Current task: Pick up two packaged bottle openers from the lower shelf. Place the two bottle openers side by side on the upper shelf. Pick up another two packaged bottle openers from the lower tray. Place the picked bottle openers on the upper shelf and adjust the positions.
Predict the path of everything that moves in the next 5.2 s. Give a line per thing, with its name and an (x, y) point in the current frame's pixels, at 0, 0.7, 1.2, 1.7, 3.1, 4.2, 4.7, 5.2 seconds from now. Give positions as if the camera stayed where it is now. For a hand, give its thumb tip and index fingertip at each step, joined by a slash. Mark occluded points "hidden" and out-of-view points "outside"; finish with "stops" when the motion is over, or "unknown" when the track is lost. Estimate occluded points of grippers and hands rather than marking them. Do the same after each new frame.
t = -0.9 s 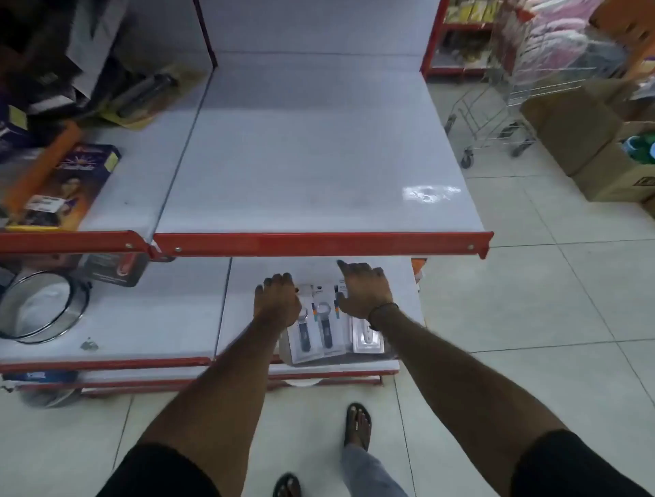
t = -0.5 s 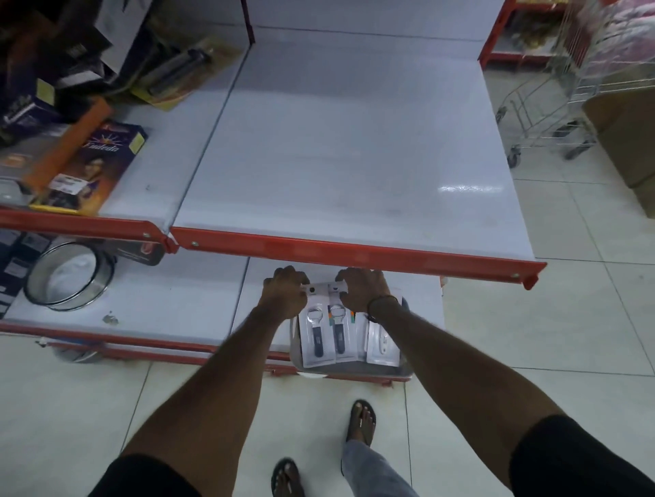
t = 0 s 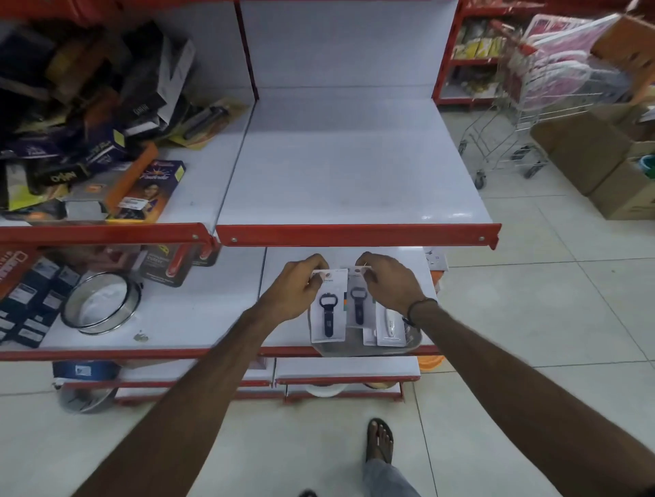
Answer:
packaged dark bottle opener: (329, 310) (275, 169) (283, 198) stops
packaged dark bottle opener: (359, 303) (341, 162) (339, 194) (338, 201) (338, 201) (338, 201) (335, 202) (320, 203)
packaged white bottle opener: hidden (369, 313) (369, 313) (369, 313) (357, 308) (374, 200) hidden hidden
packaged white bottle opener: (390, 323) (390, 323) (390, 323) (390, 323) (401, 304) (431, 185) stops
left hand: (320, 274)/(326, 274) (263, 123)/(273, 122) (275, 161)/(281, 158) (343, 271)/(346, 266) (350, 283)/(363, 275) (332, 162)/(333, 141) (281, 218)/(286, 189) (282, 219)/(286, 188)
right hand: (368, 269)/(360, 264) (357, 112)/(342, 112) (347, 155)/(338, 152) (374, 261)/(380, 267) (408, 274)/(400, 269) (398, 160)/(397, 141) (341, 218)/(335, 192) (325, 219)/(322, 194)

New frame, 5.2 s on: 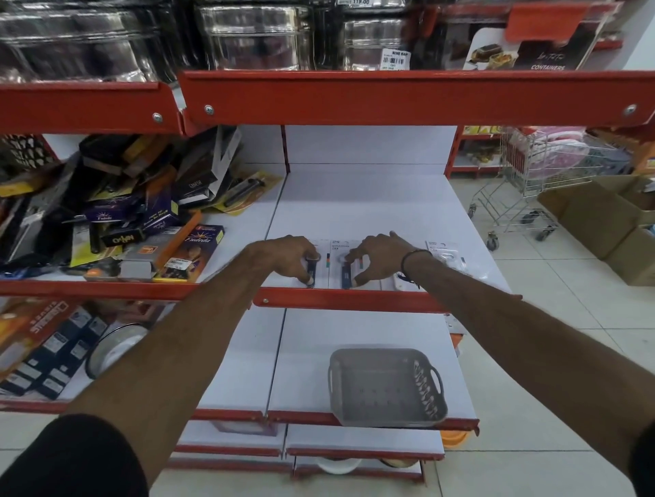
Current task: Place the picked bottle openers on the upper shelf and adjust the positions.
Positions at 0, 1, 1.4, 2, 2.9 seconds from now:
packaged white bottle opener: (447, 259) (448, 264) (449, 266) (454, 269) (419, 269)
left hand: (311, 282)/(315, 254) (350, 288)/(349, 262) (380, 284)/(379, 257) stops
right hand: (351, 284)/(348, 260) (387, 284)/(378, 253) (447, 282)/(435, 251) (465, 288)/(446, 252) (426, 286)/(408, 246)

